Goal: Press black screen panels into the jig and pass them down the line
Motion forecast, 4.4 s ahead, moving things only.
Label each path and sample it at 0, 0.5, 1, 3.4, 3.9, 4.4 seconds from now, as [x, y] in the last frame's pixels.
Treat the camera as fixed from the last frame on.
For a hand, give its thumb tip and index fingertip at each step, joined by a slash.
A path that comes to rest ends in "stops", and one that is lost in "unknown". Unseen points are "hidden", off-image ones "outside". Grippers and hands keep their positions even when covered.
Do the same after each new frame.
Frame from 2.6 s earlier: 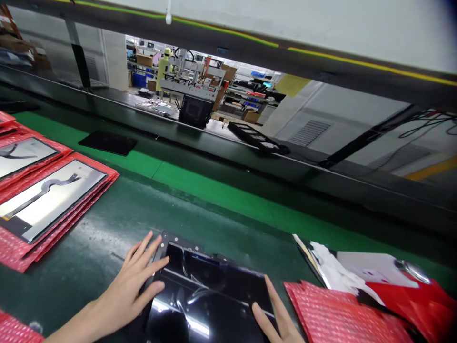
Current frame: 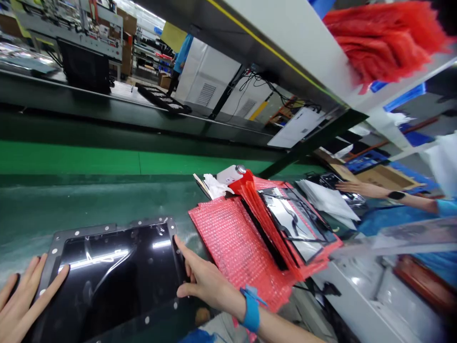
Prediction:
thin black bezel frame: [294, 221] [294, 221] [294, 221] [306, 219] [318, 233] [309, 235]
right hand: [181, 294]/[177, 236] [176, 275]/[170, 247] [176, 262]/[169, 238] [290, 232]/[300, 222] [371, 314]/[368, 293] [326, 324]/[319, 302]

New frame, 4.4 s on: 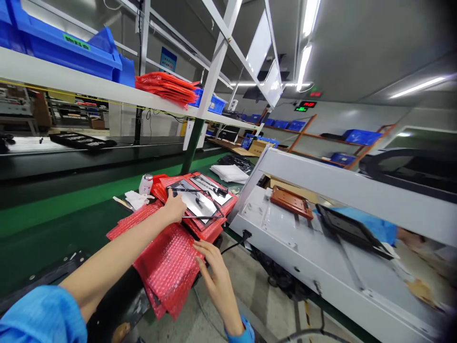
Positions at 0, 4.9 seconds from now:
left hand: [189, 216]/[187, 208] outside

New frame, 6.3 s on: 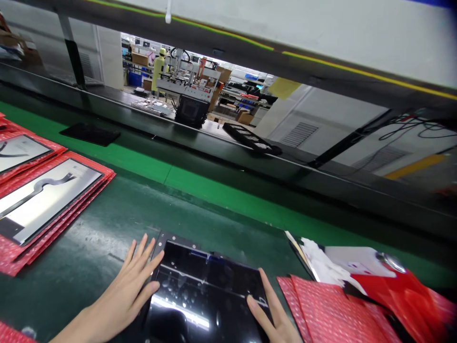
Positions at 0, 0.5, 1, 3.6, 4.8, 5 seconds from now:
black glossy screen panel: [207, 297] [210, 306] [211, 305] [193, 303] [207, 309] [209, 310]
left hand: [154, 281]/[164, 251] [152, 285]/[171, 263] [154, 309]/[175, 268] [160, 271]/[169, 243] [151, 299]/[166, 267] [157, 307]/[162, 269]
right hand: [251, 293]/[261, 268] [249, 293]/[265, 271] [251, 298]/[260, 278] outside/[265, 308] outside/[262, 298] [245, 305]/[242, 269]

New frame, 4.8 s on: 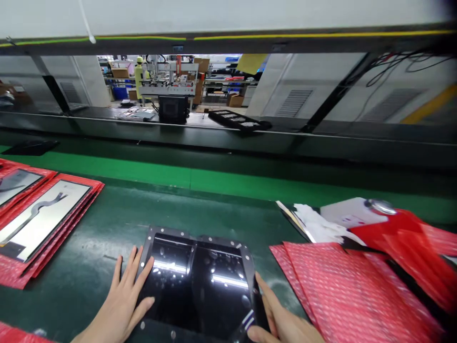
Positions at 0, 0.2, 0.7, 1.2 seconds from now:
left hand: [146, 288]/[154, 257] [152, 294]/[149, 259] [155, 328]/[142, 258] [141, 282]/[150, 264]
right hand: [253, 316]/[255, 270] [228, 276]/[222, 244] [212, 249]/[195, 237] [216, 250]/[207, 234]

